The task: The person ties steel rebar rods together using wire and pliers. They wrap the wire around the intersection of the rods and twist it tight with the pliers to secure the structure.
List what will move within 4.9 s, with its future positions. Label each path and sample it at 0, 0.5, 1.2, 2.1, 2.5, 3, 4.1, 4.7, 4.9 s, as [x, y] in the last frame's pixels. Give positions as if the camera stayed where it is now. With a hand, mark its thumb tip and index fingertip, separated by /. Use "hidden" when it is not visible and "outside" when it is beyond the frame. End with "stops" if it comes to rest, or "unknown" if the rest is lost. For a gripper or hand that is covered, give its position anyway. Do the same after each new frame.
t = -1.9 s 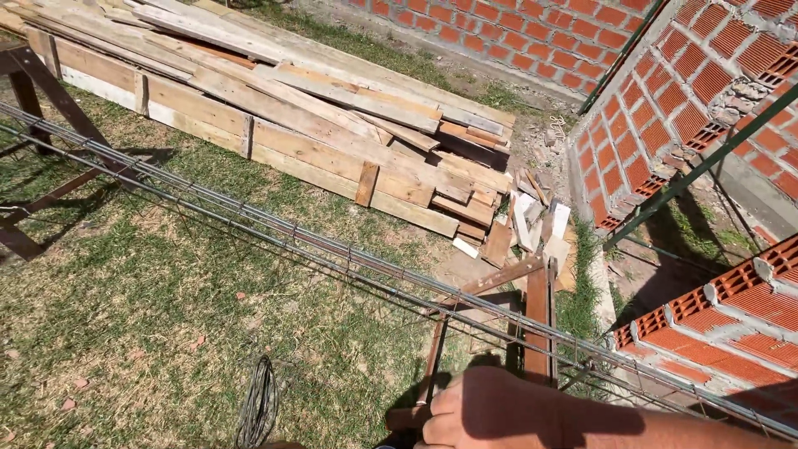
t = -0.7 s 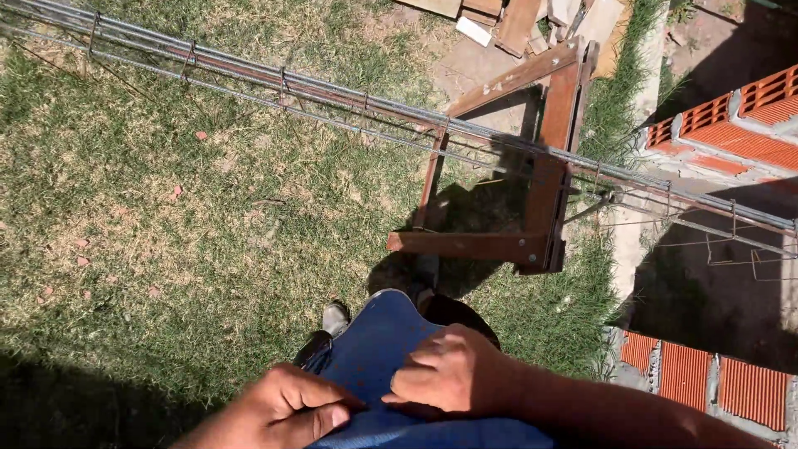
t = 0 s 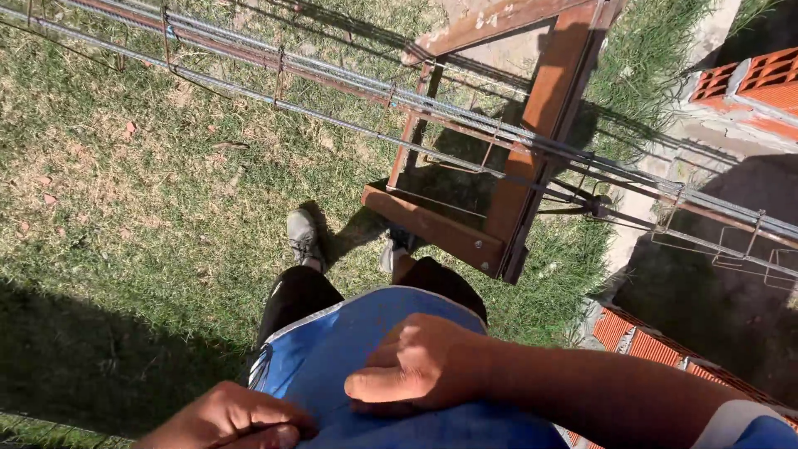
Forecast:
coil of grey tie wire: [259, 368] [181, 288] [99, 198] [197, 177] [194, 164] [222, 80] [232, 92] [225, 97] [222, 97]
left hand: [297, 432]/outside [218, 349]/[237, 370] [137, 256]/[153, 263] [199, 206]/[205, 195] [210, 192]/[216, 186] [251, 124]/[247, 106] [274, 98]/[253, 120] [276, 106]/[261, 122] [277, 106]/[264, 122]
right hand: [356, 392]/[367, 388] [278, 331]/[313, 316] [144, 223]/[174, 219] [286, 114]/[287, 107] [284, 112]/[285, 108] [278, 106]/[282, 103] [280, 115]/[291, 110] stops

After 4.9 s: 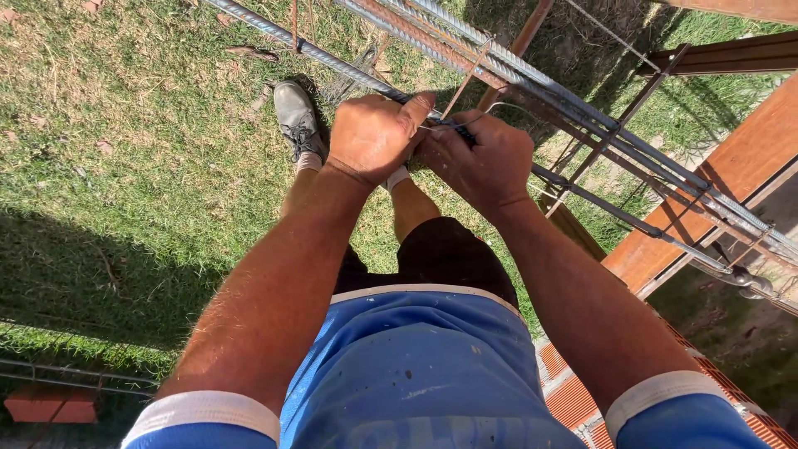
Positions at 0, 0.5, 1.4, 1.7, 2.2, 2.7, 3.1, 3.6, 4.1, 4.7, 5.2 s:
coil of grey tie wire: [349, 85] [353, 93] [355, 153] [372, 108] [374, 109] [378, 112] [304, 116] [287, 100] [317, 99] [295, 99] [275, 111]
left hand: [432, 116]/[404, 133] [435, 151]/[437, 109] [384, 163]/[400, 155] [394, 154]/[415, 143] [415, 147]/[418, 128] [440, 131]/[438, 126] [444, 131]/[439, 131] [447, 127]/[431, 127] [450, 128]/[434, 128] [438, 131]/[430, 134] [424, 138]/[424, 133]
right hand: [436, 127]/[452, 119] [436, 140]/[456, 122] [459, 75]/[449, 54] [455, 80]/[446, 61] [452, 75]/[490, 71] [436, 82]/[477, 94] [440, 102]/[490, 107] [454, 101]/[465, 106] [465, 91]/[475, 112] [426, 166]/[449, 192] [430, 141]/[443, 148]

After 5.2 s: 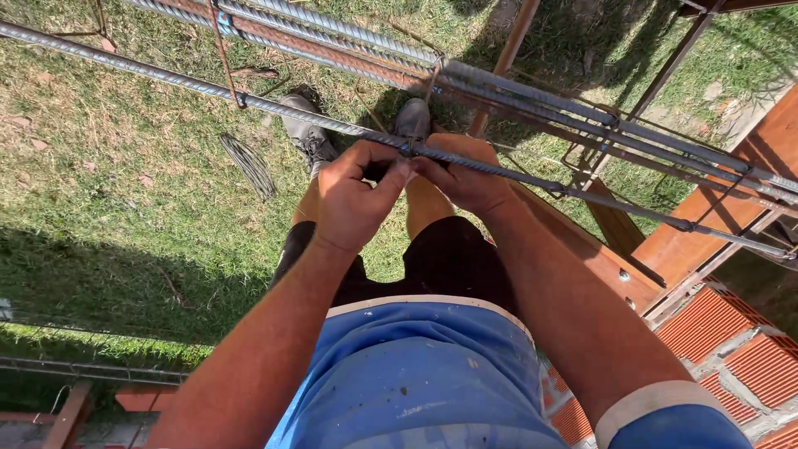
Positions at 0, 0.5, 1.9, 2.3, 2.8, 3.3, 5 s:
coil of grey tie wire: [247, 165] [278, 175] [298, 172] [296, 171] [289, 179] [281, 166] hidden
left hand: [399, 166]/[398, 162] [409, 161]/[392, 160] [409, 157]/[395, 164] [413, 156]/[397, 161] [415, 155]/[399, 159] [416, 157]/[402, 158] [410, 180]/[411, 197]
right hand: [413, 162]/[429, 165] [424, 141]/[434, 136] [452, 135]/[447, 141] [446, 115]/[442, 123] [430, 127]/[426, 135] [412, 157]/[413, 175] [378, 193]/[368, 191]

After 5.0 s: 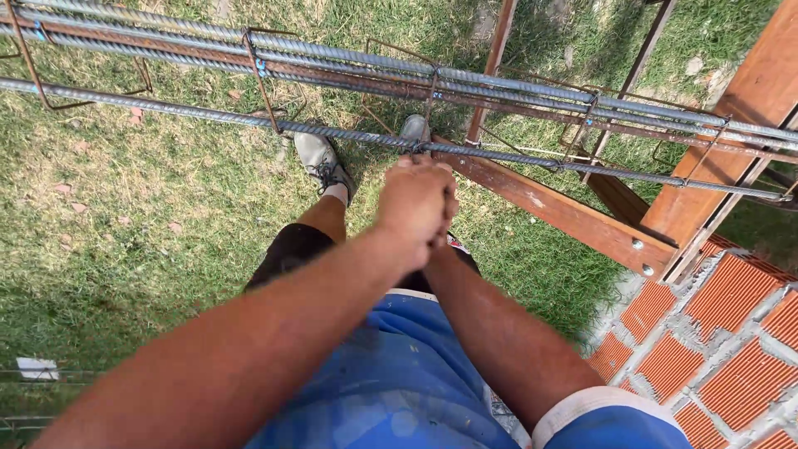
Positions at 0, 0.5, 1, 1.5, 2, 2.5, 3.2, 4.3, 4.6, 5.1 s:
coil of grey tie wire: hidden [377, 277] [410, 319] [348, 296] [363, 305] [365, 301] [364, 291] [363, 296] [361, 294] [378, 306]
left hand: [427, 177]/[430, 191] [519, 244]/[483, 227] [500, 246]/[467, 240] [411, 139]/[445, 127] [394, 156]/[382, 143] [400, 166]/[387, 146] [413, 159]/[393, 140] [413, 152]/[392, 143] [409, 156]/[394, 142] [407, 150]/[396, 143]
right hand: [400, 192]/[392, 193] [409, 154]/[392, 162] [407, 157]/[397, 166] [413, 163]/[414, 157] [414, 161]/[414, 159] [416, 164]/[416, 154] [446, 166]/[449, 154] [412, 157]/[446, 157] [449, 158]/[452, 141] [397, 175]/[387, 185]

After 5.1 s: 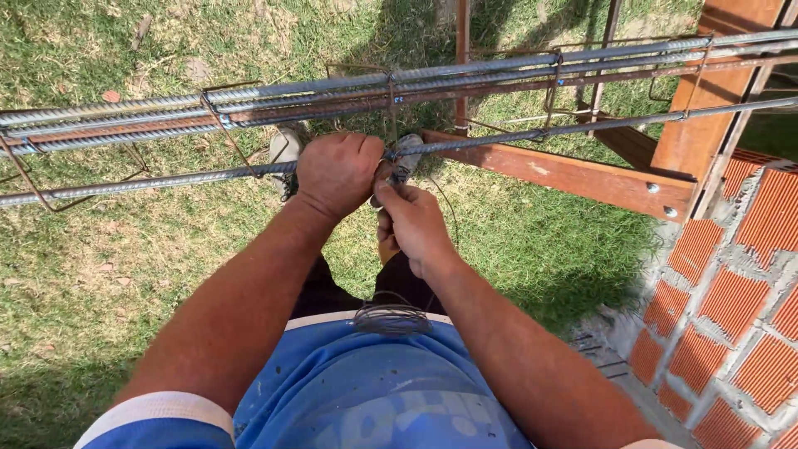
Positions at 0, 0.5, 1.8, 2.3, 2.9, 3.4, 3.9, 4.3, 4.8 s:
coil of grey tie wire: [391, 318] [425, 307] [404, 292] [380, 295] [416, 276] [375, 290] [399, 292] [409, 284] [398, 285]
long-handled steel pliers: hidden hidden hidden hidden outside outside [718, 177] [567, 307] [419, 267]
left hand: [383, 160]/[370, 156] [377, 159]/[371, 155] [388, 156]/[368, 157] [390, 153]/[378, 153] [387, 155]/[358, 161] [350, 173]/[327, 187] [376, 168]/[360, 149] [395, 161]/[380, 150] [403, 154]/[388, 144]
right hand: [378, 187]/[373, 199] [382, 173]/[392, 177] [415, 186]/[408, 168] [387, 180]/[406, 176] [590, 146]/[634, 115] outside outside [530, 264]/[545, 315] [415, 246]/[424, 281]

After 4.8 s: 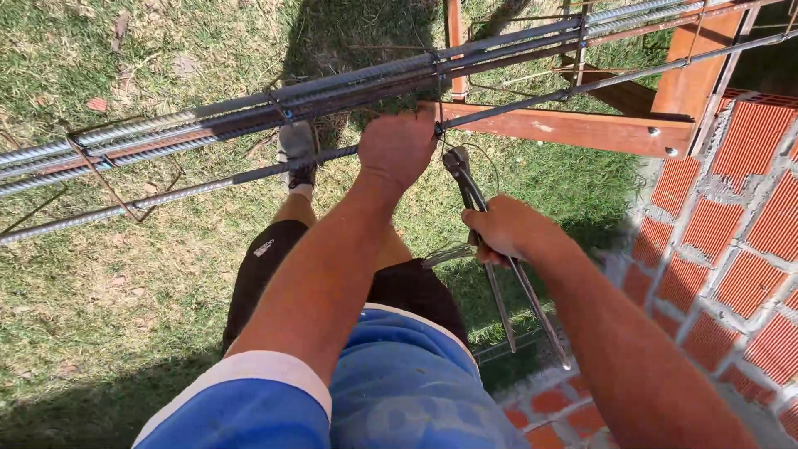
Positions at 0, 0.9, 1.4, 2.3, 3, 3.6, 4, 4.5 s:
coil of grey tie wire: [449, 254] [450, 248] [451, 255] [452, 271] [410, 268] [412, 272] [397, 267] [405, 129]
long-handled steel pliers: [491, 234] [486, 218] [485, 220] [479, 222] [478, 226] [493, 231] [503, 255] [490, 261]
left hand: [439, 132]/[422, 124] [429, 129]/[421, 128] [428, 127]/[423, 122] [428, 126]/[425, 123] [435, 125]/[421, 125] [482, 370]/[494, 349] [559, 332]/[545, 317] [477, 355]/[479, 335]
right hand: [466, 217]/[477, 247] [456, 202]/[469, 232] [463, 201]/[479, 215] [448, 193]/[463, 229] [446, 185]/[451, 225] [447, 186]/[455, 226] [447, 179]/[456, 216] [437, 180]/[431, 197]

